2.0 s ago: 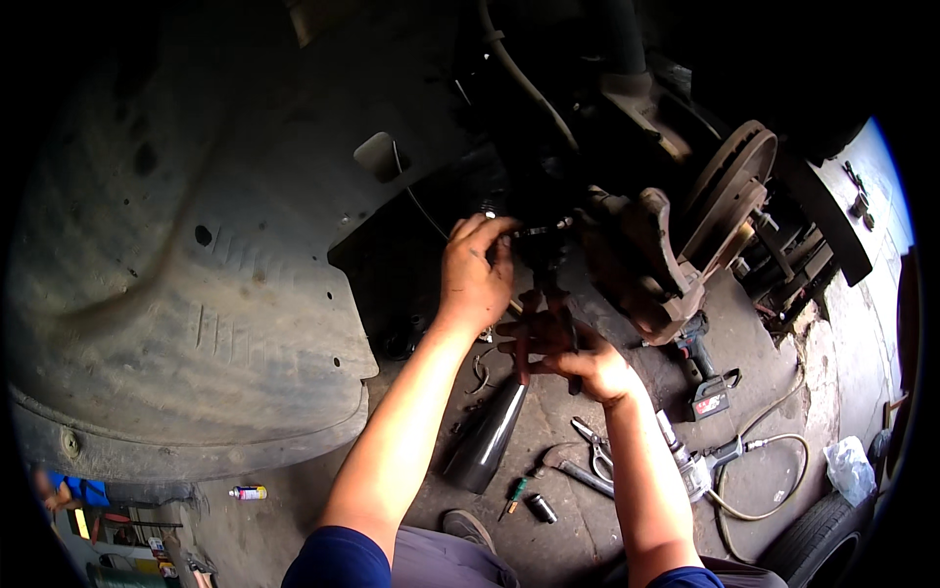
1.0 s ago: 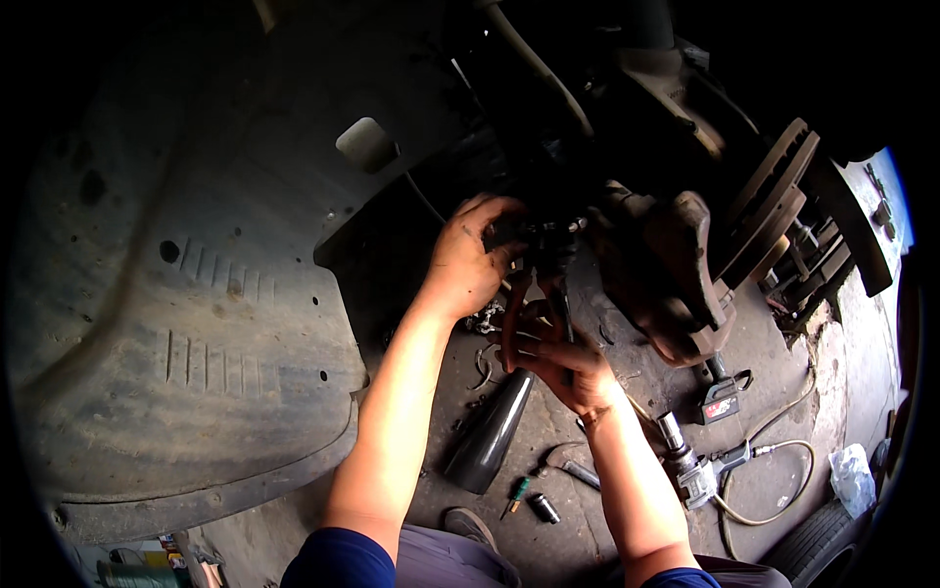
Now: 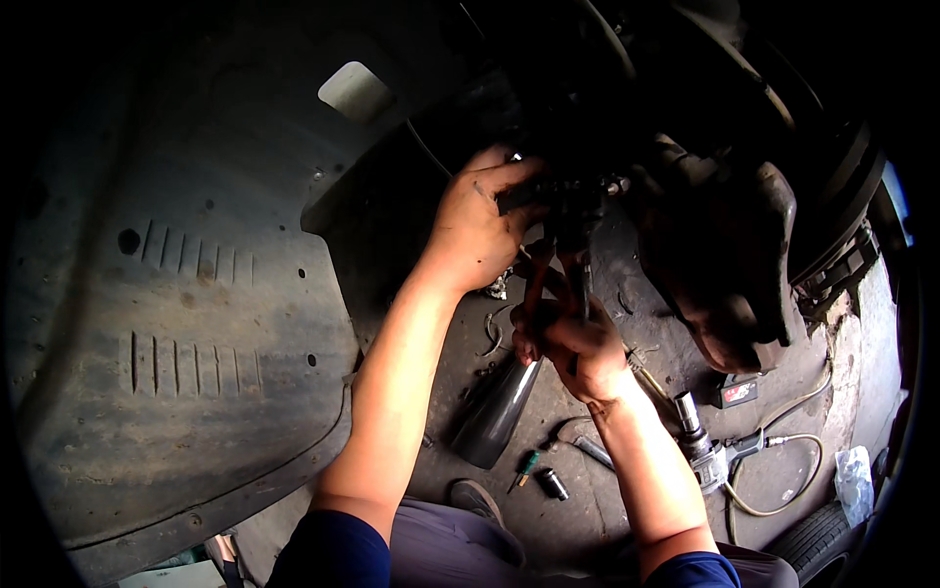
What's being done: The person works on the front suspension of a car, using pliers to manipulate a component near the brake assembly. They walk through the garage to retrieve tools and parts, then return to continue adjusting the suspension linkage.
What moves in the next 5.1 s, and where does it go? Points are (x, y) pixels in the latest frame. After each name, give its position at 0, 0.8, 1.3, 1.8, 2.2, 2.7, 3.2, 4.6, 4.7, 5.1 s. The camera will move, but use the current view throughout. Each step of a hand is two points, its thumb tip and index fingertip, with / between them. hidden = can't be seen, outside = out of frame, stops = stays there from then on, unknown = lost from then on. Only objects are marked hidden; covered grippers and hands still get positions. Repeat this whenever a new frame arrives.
red-handled pliers: (561, 268) (552, 265) (568, 279) (578, 258) (575, 257) (579, 252) (601, 298) (613, 305) (610, 332) (584, 416)
black axle shaft with rubber boot: (521, 196) (523, 193) (529, 238) hidden hidden hidden (544, 230) (542, 220) (525, 221) (498, 179)
left hand: (526, 208)/(547, 171) (539, 209)/(549, 167) (565, 238)/(548, 243) (592, 265)/(583, 273) (591, 265)/(584, 273) (598, 258)/(583, 267) (536, 176)/(569, 189) (529, 192)/(548, 187) (525, 199)/(538, 191) (515, 171)/(511, 164)
right hand: (555, 337)/(533, 300) (569, 276)/(534, 280) (555, 285)/(538, 293) (560, 297)/(549, 291) (556, 303)/(546, 293) (558, 306)/(547, 291) (588, 331)/(582, 311) (589, 333)/(602, 296) (600, 358)/(617, 319) (588, 368)/(597, 345)

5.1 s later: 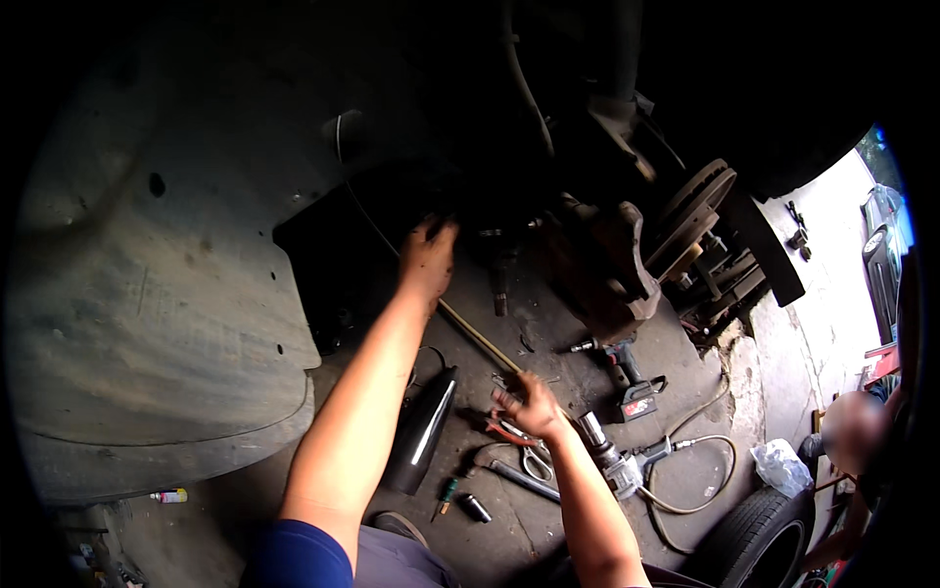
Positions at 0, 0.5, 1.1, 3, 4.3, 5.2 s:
metal scissors: (535, 456) (535, 456) (535, 456) (535, 456) (535, 456) (525, 438)
black axle shaft with rubber boot: (438, 226) (446, 190) (447, 191) (445, 230) (445, 236) (457, 222)
left hand: (455, 220)/(448, 216) (476, 179)/(480, 185) (473, 180)/(493, 188) (461, 227)/(462, 231) (457, 237)/(459, 226) (491, 221)/(480, 209)
right hand: (503, 392)/(508, 375) (502, 251)/(495, 259) (499, 254)/(493, 263) (501, 270)/(491, 276) (540, 442)/(544, 437) (538, 454)/(541, 432)

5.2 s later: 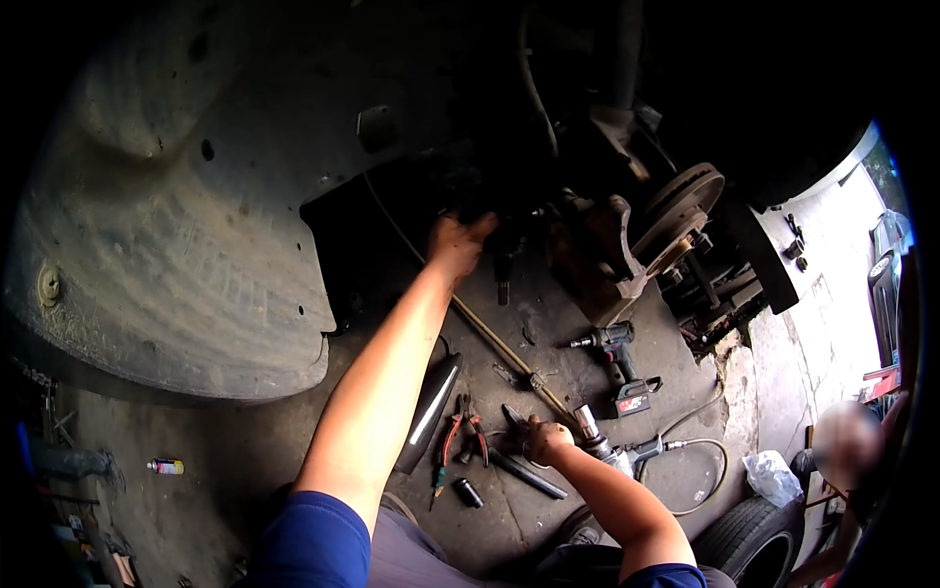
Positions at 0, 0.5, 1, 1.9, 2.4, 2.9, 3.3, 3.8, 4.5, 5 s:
red-handled pliers: (464, 426) (464, 426) (462, 428) (484, 376) (513, 254) (515, 250) (503, 345) (471, 471) stops
metal scissors: (520, 426) (534, 413) (551, 429) (551, 429) (551, 429) (551, 429) (551, 429) (551, 429) (540, 422) hidden
black axle shaft with rubber boot: (467, 215) (470, 215) (476, 224) (473, 250) (481, 244) (480, 248) (472, 243) (450, 221) (473, 225) hidden
left hand: (498, 215)/(489, 204) (513, 216)/(503, 216) (512, 227)/(506, 216) (479, 211)/(486, 218) (481, 212)/(509, 232) (471, 219)/(500, 233) (469, 214)/(482, 220) (469, 222)/(470, 224) (486, 227)/(484, 220) (468, 247)/(476, 235)
right hand: (532, 445)/(536, 424) (530, 424)/(544, 406) (463, 432)/(497, 415) (478, 385)/(478, 360) (491, 265)/(499, 283) (505, 247)/(498, 288) (488, 371)/(508, 357) (567, 434)/(567, 431) (550, 439)/(552, 432) (606, 280)/(591, 248)

